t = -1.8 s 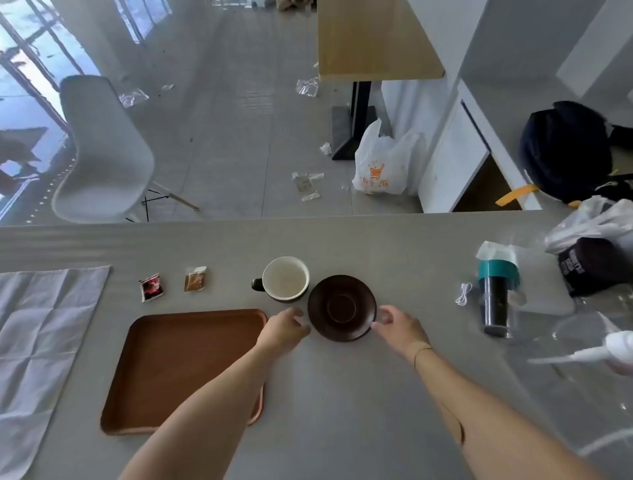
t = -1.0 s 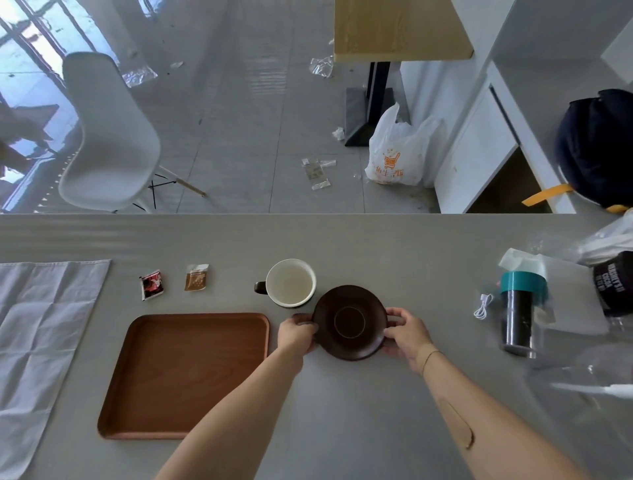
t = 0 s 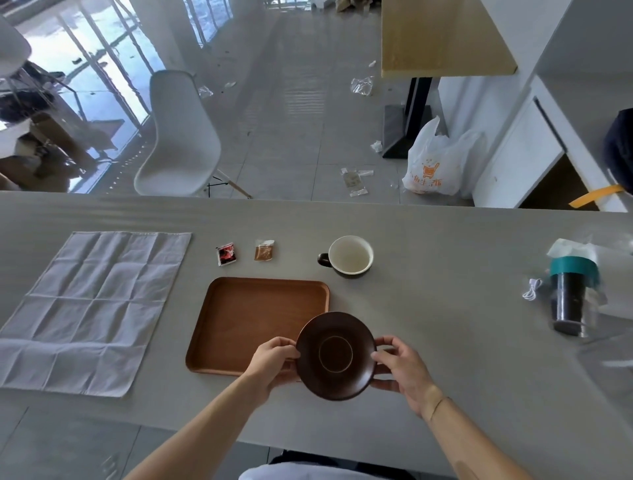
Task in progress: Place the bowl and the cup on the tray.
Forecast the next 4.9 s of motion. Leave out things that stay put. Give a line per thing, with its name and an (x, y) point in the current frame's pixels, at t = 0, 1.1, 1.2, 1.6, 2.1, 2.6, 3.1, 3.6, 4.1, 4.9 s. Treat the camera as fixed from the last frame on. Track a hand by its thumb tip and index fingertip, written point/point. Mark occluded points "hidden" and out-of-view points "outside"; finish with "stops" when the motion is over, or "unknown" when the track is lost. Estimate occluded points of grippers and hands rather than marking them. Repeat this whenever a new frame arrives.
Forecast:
dark brown saucer: (335, 355) (289, 342) stops
brown cup with white interior: (350, 256) (350, 256) (350, 256) (350, 256) (350, 256) (350, 256) (350, 256) (351, 255) (348, 256) (281, 310)
left hand: (295, 359)/(298, 352) (259, 339)/(260, 329) (259, 338)/(260, 328) (259, 337)/(261, 327) (260, 337)/(262, 326) (260, 335)/(261, 327) (295, 273)/(297, 272) (326, 254)/(329, 261) (321, 260)/(319, 271) (253, 314)/(244, 328)
right hand: (374, 355)/(371, 347) (323, 351)/(321, 327) (323, 350)/(321, 326) (324, 350)/(322, 326) (324, 351)/(321, 327) (329, 339)/(329, 329) (341, 337)/(368, 315) (347, 337)/(370, 315) stops

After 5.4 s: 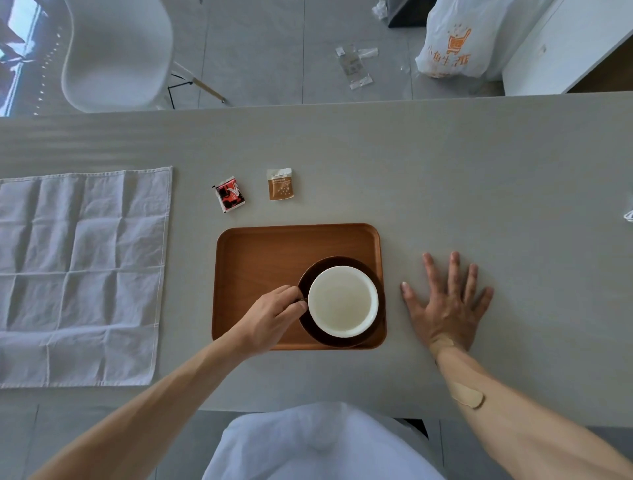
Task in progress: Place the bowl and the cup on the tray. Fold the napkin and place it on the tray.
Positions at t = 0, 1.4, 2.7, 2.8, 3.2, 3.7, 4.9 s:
left hand: (303, 300)/(298, 315) (303, 300)/(299, 311) (208, 461)/(210, 443) outside/(173, 465) outside outside outside
right hand: (407, 286)/(431, 257) (407, 286)/(432, 257) (347, 460)/(344, 430) (306, 469)/(306, 437) outside/(113, 457) (42, 448)/(61, 414) (120, 428)/(104, 385)

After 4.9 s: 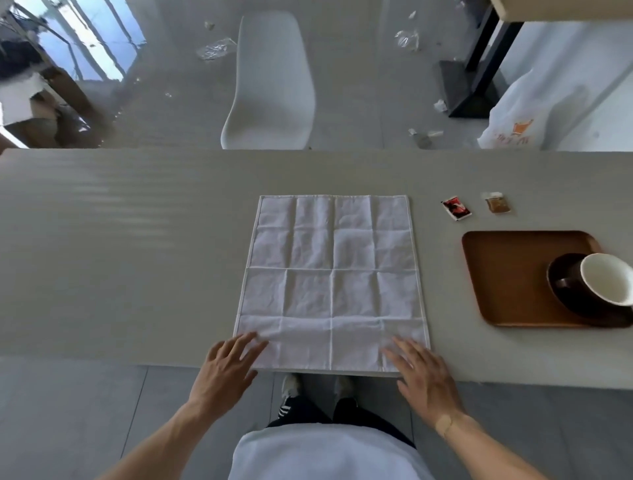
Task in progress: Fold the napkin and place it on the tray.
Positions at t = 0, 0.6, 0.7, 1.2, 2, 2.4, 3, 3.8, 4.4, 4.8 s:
white cloth napkin: (332, 275) (333, 286) (333, 286) (334, 267) (336, 255) (336, 254) (336, 249) stops
left hand: (258, 372)/(262, 345) (246, 350)/(248, 350) (246, 338)/(248, 337) (251, 261)/(251, 260) (267, 209)/(267, 209) (266, 207)/(266, 208) (262, 207)/(254, 208) (276, 267)/(267, 248) (333, 235)/(332, 216) (278, 225)/(273, 207)
right hand: (406, 398)/(388, 356) (406, 362)/(403, 364) (408, 349)/(406, 350) (410, 270)/(409, 268) (398, 212)/(394, 212) (399, 211)/(396, 210) (402, 215)/(405, 204) (381, 264)/(400, 252) (348, 235)/(353, 212) (384, 229)/(393, 211)

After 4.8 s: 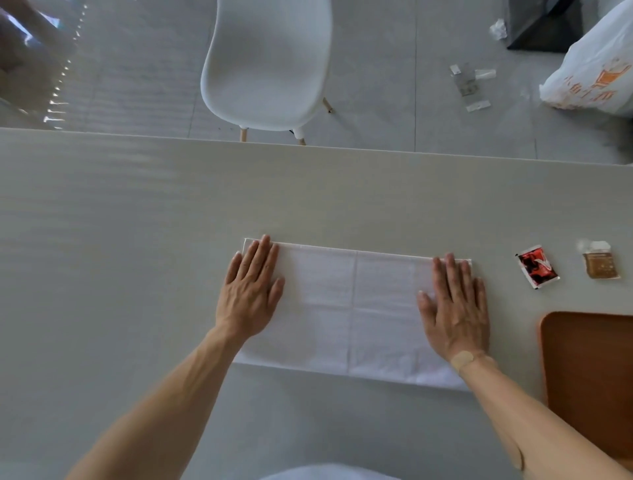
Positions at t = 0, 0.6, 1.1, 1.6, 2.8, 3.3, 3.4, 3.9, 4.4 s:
white cloth napkin: (353, 312) (353, 312) (353, 312) (349, 311) (340, 351) (347, 324) stops
left hand: (276, 278)/(268, 246) (292, 325)/(287, 289) (260, 354)/(239, 316) (258, 319)/(234, 311) (267, 309)/(262, 323) (355, 320)/(328, 307) (346, 321)/(318, 307) (322, 314)/(316, 313) (296, 306)/(292, 298)
right hand: (427, 293)/(442, 263) (397, 335)/(412, 297) (437, 387)/(461, 339) (447, 386)/(479, 357) (450, 367)/(459, 331) stops

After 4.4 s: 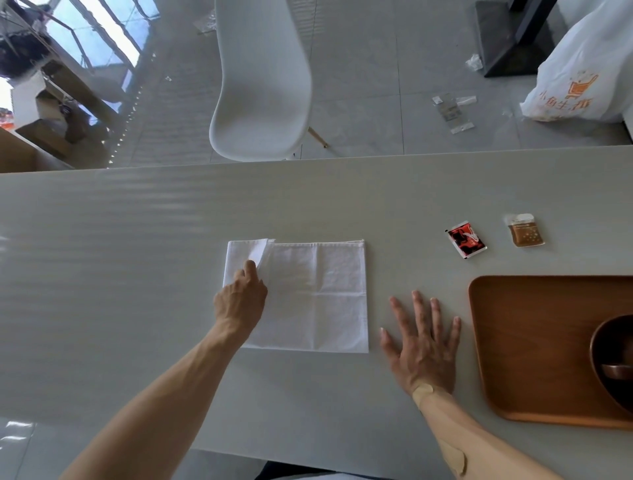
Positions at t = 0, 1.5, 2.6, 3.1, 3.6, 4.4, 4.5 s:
white cloth napkin: (296, 296) (317, 297) (296, 294) stops
left hand: (252, 282)/(249, 275) (368, 300)/(354, 296) (290, 292)/(283, 263) (297, 266)/(291, 238) (297, 295)/(296, 266) (273, 285)/(270, 276) (278, 263)/(275, 252)
right hand: (386, 332)/(398, 299) (386, 329)/(401, 297) (331, 300)/(342, 271) (322, 261)/(333, 235) (315, 295)/(329, 266) (338, 281)/(351, 271) (333, 268)/(345, 240)

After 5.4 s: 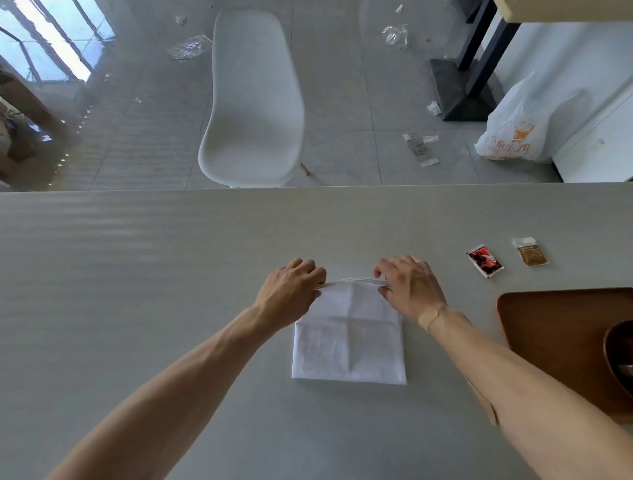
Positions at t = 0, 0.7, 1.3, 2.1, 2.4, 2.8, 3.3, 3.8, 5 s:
white cloth napkin: (349, 330) (348, 352) (346, 355) (348, 356) (348, 356) (348, 356) (348, 356) (349, 361) (362, 373)
left hand: (319, 288)/(319, 279) (291, 370)/(294, 365) (298, 386)/(296, 382) (339, 355)/(332, 323) (322, 354)/(312, 321) (344, 361)/(336, 330) (321, 365)/(307, 326) (313, 351)/(297, 329) (362, 359)/(350, 341)
right hand: (386, 291)/(383, 279) (394, 389)/(387, 380) (384, 398)/(387, 389) (355, 357)/(362, 326) (368, 357)/(383, 324) (354, 354)/(353, 323) (378, 357)/(391, 326) (382, 366)/(398, 330) (415, 401)/(421, 371)

